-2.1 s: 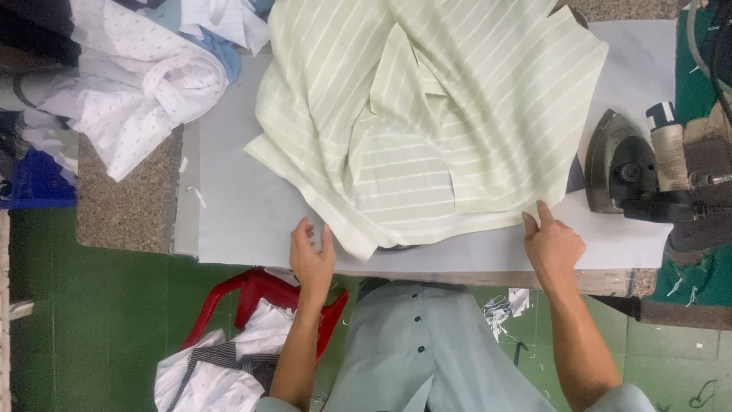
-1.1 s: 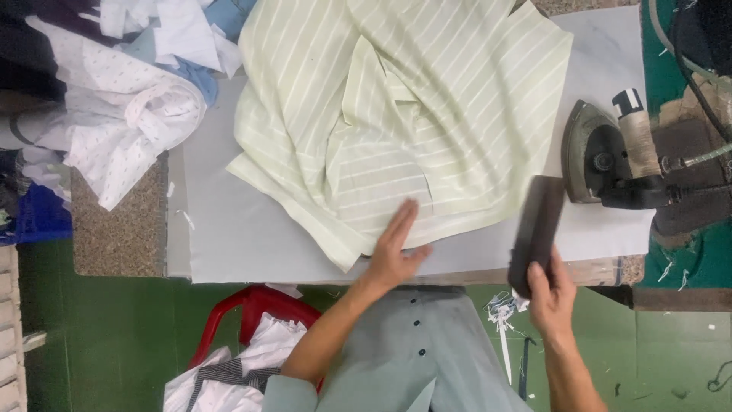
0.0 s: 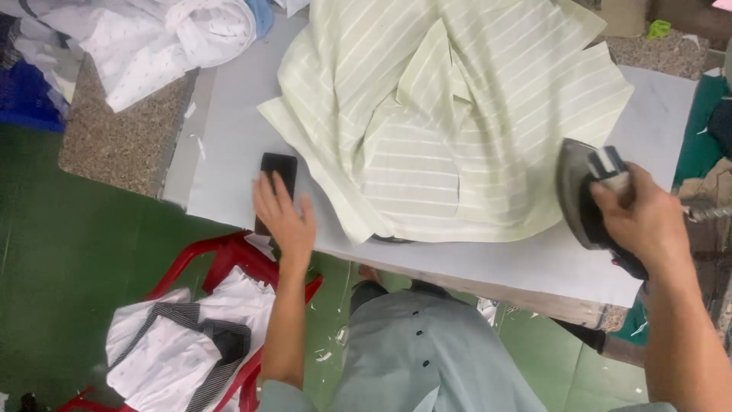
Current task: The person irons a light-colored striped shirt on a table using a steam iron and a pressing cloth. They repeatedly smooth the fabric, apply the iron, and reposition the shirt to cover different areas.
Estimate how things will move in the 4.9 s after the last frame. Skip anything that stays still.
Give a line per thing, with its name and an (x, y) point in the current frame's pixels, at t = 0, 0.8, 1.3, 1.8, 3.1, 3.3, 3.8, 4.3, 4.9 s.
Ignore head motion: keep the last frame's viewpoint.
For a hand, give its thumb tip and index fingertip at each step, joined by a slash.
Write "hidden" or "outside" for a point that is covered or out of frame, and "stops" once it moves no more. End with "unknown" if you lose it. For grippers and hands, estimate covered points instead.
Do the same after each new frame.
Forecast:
steam iron: (604, 206) (418, 171) (430, 144) (425, 197) (432, 175) (410, 158) (412, 152) (472, 179) (466, 194)
left hand: (305, 195)/(279, 175) (406, 251)/(391, 213) (411, 255)/(391, 212) (357, 226)/(324, 217) (315, 232)/(307, 228) (302, 241)/(287, 239) (297, 240)/(277, 241) (344, 207)/(317, 184) (418, 181)/(409, 142)
right hand: (596, 187)/(614, 170) (401, 131)/(422, 141) (413, 98)/(437, 110) (400, 182)/(427, 175) (410, 191)/(421, 162) (393, 180)/(395, 153) (396, 173)/(395, 148) (445, 171)/(465, 157) (461, 162)/(485, 164)

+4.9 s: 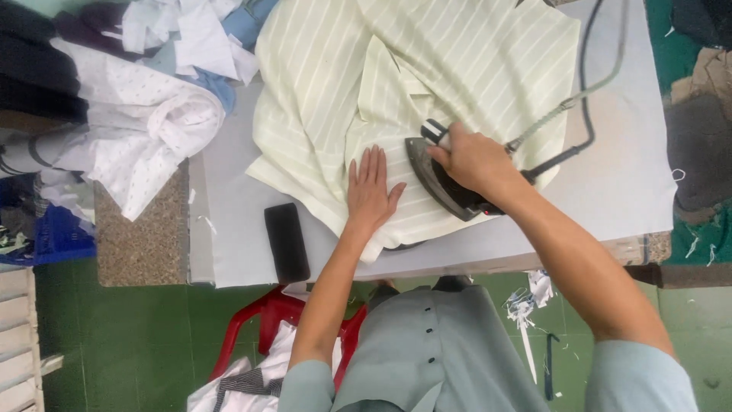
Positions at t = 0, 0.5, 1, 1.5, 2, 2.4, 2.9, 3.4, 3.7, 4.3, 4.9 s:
light green striped shirt: (412, 109) (412, 109) (412, 109) (412, 109) (409, 110) (409, 61) (403, 97) (381, 111) (382, 135) stops
steam iron: (452, 177) (507, 209) (617, 168) (610, 174) (610, 174) (610, 174) (610, 174) (610, 174) (610, 174) (611, 173) (414, 203)
black smartphone: (287, 243) (287, 243) (287, 243) (274, 229) (243, 223) stops
oval white pressing pad with dark rim: (400, 246) (400, 246) (400, 246) (400, 246) (402, 245) (390, 190) (399, 223) (399, 251) stops
left hand: (405, 181)/(385, 149) (404, 183)/(383, 151) (387, 182)/(368, 150) (285, 235)/(269, 223) (348, 212)/(350, 212) (280, 100)/(284, 86) (297, 227)/(296, 221) (240, 237)/(237, 233) (274, 267)/(272, 264) (431, 199)/(400, 168) (385, 213)/(362, 188)
right hand: (433, 150)/(458, 143) (496, 176)/(521, 179) (637, 136)/(668, 133) (501, 217)/(506, 200) (429, 243)/(438, 227) (422, 205)/(421, 225) (409, 247)/(414, 231) (488, 145)/(476, 140) (503, 196)/(484, 180) (612, 148)/(625, 156) (390, 184)/(414, 177)

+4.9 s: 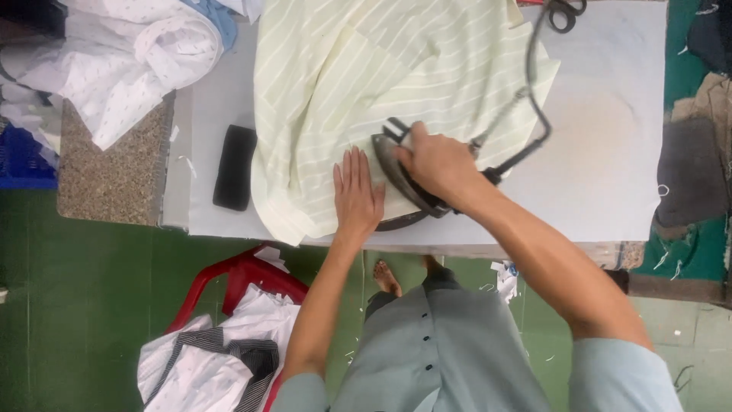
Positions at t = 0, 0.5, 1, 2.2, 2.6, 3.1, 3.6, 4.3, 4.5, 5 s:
light green striped shirt: (395, 103) (395, 103) (395, 103) (395, 103) (395, 103) (395, 103) (400, 101) (403, 121) stops
steam iron: (417, 172) (414, 156) (426, 163) (417, 182) (467, 185) (595, 193) stops
left hand: (382, 183)/(363, 153) (392, 188)/(361, 158) (394, 187)/(362, 157) (369, 223)/(347, 194) (375, 222)/(353, 195) (421, 203)/(398, 169) (353, 231)/(347, 203) (373, 253)/(350, 219) (403, 211)/(387, 176) (438, 188)/(419, 149)
right hand: (397, 148)/(421, 146) (396, 122)/(414, 128) (411, 134)/(436, 139) (398, 204)/(410, 186) (460, 200)/(470, 182) (598, 162)/(622, 174) (473, 193)/(477, 162) (455, 228)/(459, 194) (420, 176)/(426, 145) (604, 179)/(629, 165)

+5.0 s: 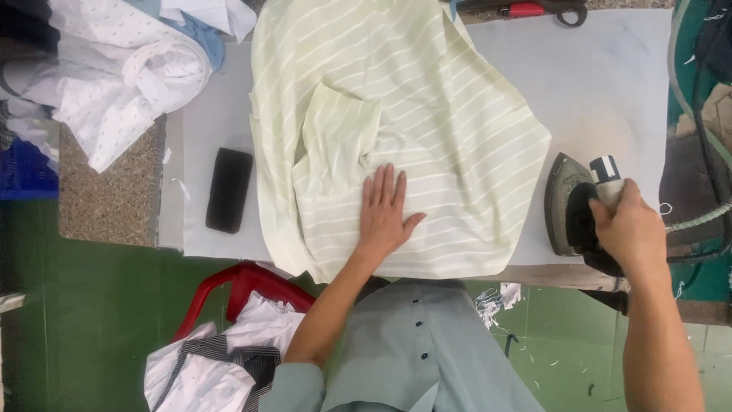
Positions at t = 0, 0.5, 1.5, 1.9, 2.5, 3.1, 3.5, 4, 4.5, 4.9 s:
steam iron: (589, 214) (518, 181) (398, 200) (421, 184) (429, 186) (493, 201) (435, 162) (428, 154) (498, 194) (606, 191)
left hand: (425, 214)/(404, 174) (388, 226)/(362, 200) (387, 242)/(329, 214) (388, 242)/(330, 214) (405, 220)/(380, 178) (392, 221)/(365, 189) (407, 212)/(374, 184) (409, 212)/(372, 183) (403, 218)/(373, 188) (264, 237)/(244, 235)
right hand: (596, 204)/(622, 189) (500, 185)/(507, 153) (377, 204)/(394, 186) (402, 184)/(422, 165) (415, 164)/(438, 165) (471, 173)/(498, 166) (413, 158)/(435, 143) (404, 146)/(424, 131) (483, 175)/(507, 168) (618, 152)/(648, 167)

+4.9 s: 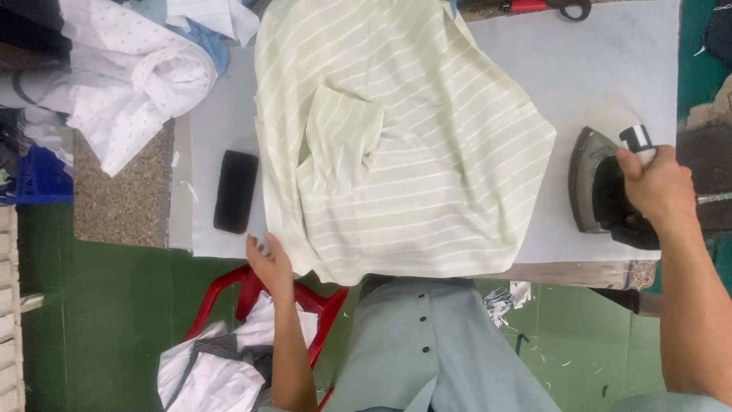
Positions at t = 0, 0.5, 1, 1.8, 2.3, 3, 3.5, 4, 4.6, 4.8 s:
light green striped shirt: (400, 143) (387, 146) (282, 114) (433, 107) (437, 117) (422, 162) (440, 186) (264, 37) (416, 132) (422, 141)
steam iron: (612, 189) (629, 156) (639, 147) stops
oval white pressing pad with dark rim: hidden hidden (387, 219) (386, 212) (202, 219) (165, 177) stops
left hand: (268, 238)/(249, 236) (219, 221)/(209, 219) (419, 190)/(427, 188) (348, 212)/(341, 207) (168, 266)/(171, 253) (471, 245)/(475, 238) (204, 143)/(216, 135) (82, 118)/(78, 87) (287, 232)/(280, 213) (300, 254)/(298, 237)
right hand: (624, 149)/(656, 163) (653, 102)/(684, 122) (457, 149)/(498, 91) (569, 139)/(591, 116) (593, 200)/(603, 192) (585, 344)/(535, 330) unknown

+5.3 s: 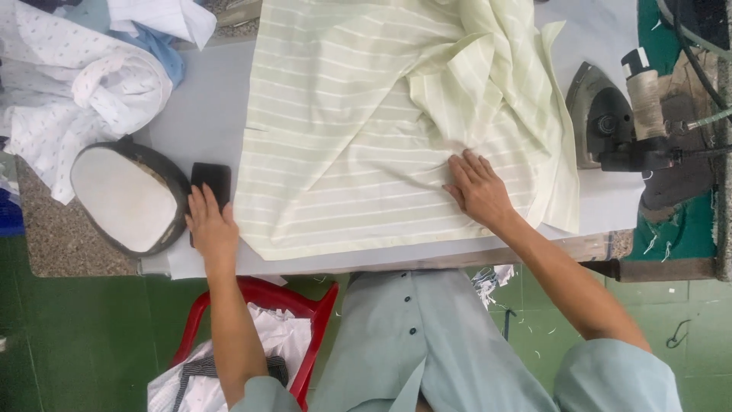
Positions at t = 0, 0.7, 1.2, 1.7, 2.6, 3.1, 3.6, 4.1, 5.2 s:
steam iron: (614, 120) (614, 120) (614, 120) (614, 120) (614, 120) (615, 117) (524, 162) (432, 212) (389, 218)
left hand: (228, 203)/(207, 184) (275, 137)/(241, 122) (293, 193)/(264, 169) (326, 180)/(304, 157) (286, 159)/(262, 141) (268, 224)/(238, 222) (256, 235)/(246, 242) (296, 218)/(270, 199) (279, 219)/(259, 198)
right hand: (444, 183)/(447, 160) (464, 150)/(483, 120) (508, 206)/(521, 169) (501, 168)/(502, 153) (504, 190)/(512, 165) (624, 89)/(646, 87) (532, 149)/(554, 137) (429, 211)/(428, 195) (363, 229)/(381, 209)

